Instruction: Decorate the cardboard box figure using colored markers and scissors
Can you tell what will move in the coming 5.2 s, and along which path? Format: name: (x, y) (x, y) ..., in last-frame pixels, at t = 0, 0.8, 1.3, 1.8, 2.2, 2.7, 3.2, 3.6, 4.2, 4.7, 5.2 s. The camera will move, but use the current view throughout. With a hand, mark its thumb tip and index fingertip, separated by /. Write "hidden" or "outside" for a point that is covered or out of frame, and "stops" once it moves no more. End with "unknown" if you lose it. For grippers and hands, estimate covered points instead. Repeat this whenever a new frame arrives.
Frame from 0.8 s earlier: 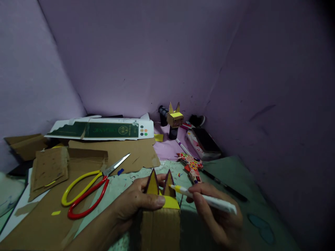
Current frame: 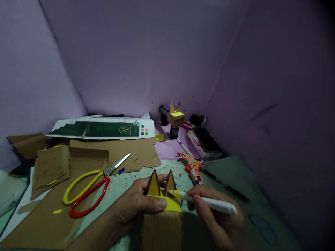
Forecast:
white marker with yellow tip: (205, 202) (200, 201) (211, 199) (211, 200) (212, 204) (213, 205) (213, 197) (214, 204) (207, 206) (213, 203) (212, 205)
left hand: (167, 208)/(177, 181) (168, 211)/(178, 181) (167, 214)/(176, 185) (167, 215)/(176, 186) (166, 216)/(176, 190) (167, 215)/(175, 185) (168, 215)/(177, 185) (168, 216)/(178, 188) (168, 216)/(177, 187) (167, 218)/(176, 188) (170, 221)/(178, 188)
right hand: (192, 195)/(187, 202) (190, 195)/(186, 206) (200, 196)/(194, 195) (198, 197)/(193, 199) (201, 197)/(196, 208) (201, 195)/(196, 207) (200, 195)/(194, 193) (202, 195)/(197, 207) (198, 199)/(192, 211) (202, 196)/(194, 200) (201, 197)/(196, 208)

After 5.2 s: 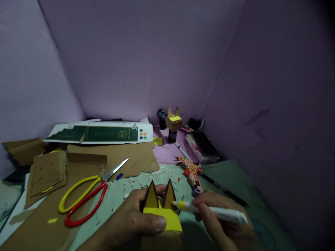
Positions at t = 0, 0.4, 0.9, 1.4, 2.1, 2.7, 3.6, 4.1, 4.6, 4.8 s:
cardboard box figure with pointed ears and yellow top: (162, 227) (162, 228) (162, 230) (163, 232) stops
white marker with yellow tip: (210, 211) (209, 216) (207, 214) (213, 209) (210, 215) (208, 215) (213, 209) (213, 215) (216, 214) (216, 218)
left hand: (169, 229)/(177, 194) (169, 229)/(176, 196) (169, 232)/(178, 196) (170, 235)/(180, 197) (168, 235)/(177, 198) (169, 236)/(178, 197) (169, 237)/(179, 199) (168, 237)/(176, 199) (169, 236)/(176, 198) (168, 238)/(175, 202)
right hand: (200, 203)/(195, 215) (199, 209)/(193, 220) (198, 212)/(191, 213) (202, 208)/(194, 202) (199, 208)/(193, 217) (196, 208)/(191, 215) (201, 202)/(194, 209) (202, 208)/(200, 222) (205, 207)/(200, 217) (204, 213)/(199, 220)

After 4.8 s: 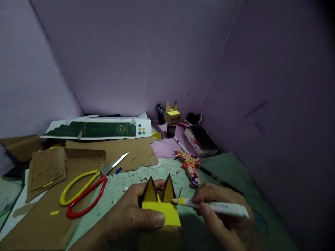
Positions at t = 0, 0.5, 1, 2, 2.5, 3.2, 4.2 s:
white marker with yellow tip: (210, 206) (213, 202) (207, 204) (208, 197) (211, 201) (212, 202) (205, 208)
right hand: (199, 201)/(195, 208) (201, 200)/(195, 198) (197, 201)/(191, 205) (197, 195)/(190, 196) (200, 196)/(195, 201) (201, 195)/(199, 208) (198, 200)/(194, 212)

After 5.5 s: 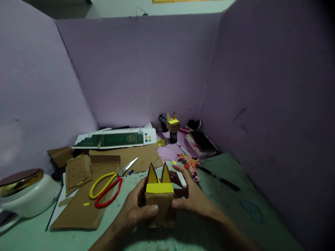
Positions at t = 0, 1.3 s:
cardboard box figure with pointed ears and yellow top: (160, 200) (157, 193)
white marker with yellow tip: (180, 175) (190, 169)
left hand: (158, 205)/(158, 175) (158, 201)/(148, 175)
right hand: (175, 207)/(172, 167) (177, 182)/(183, 164)

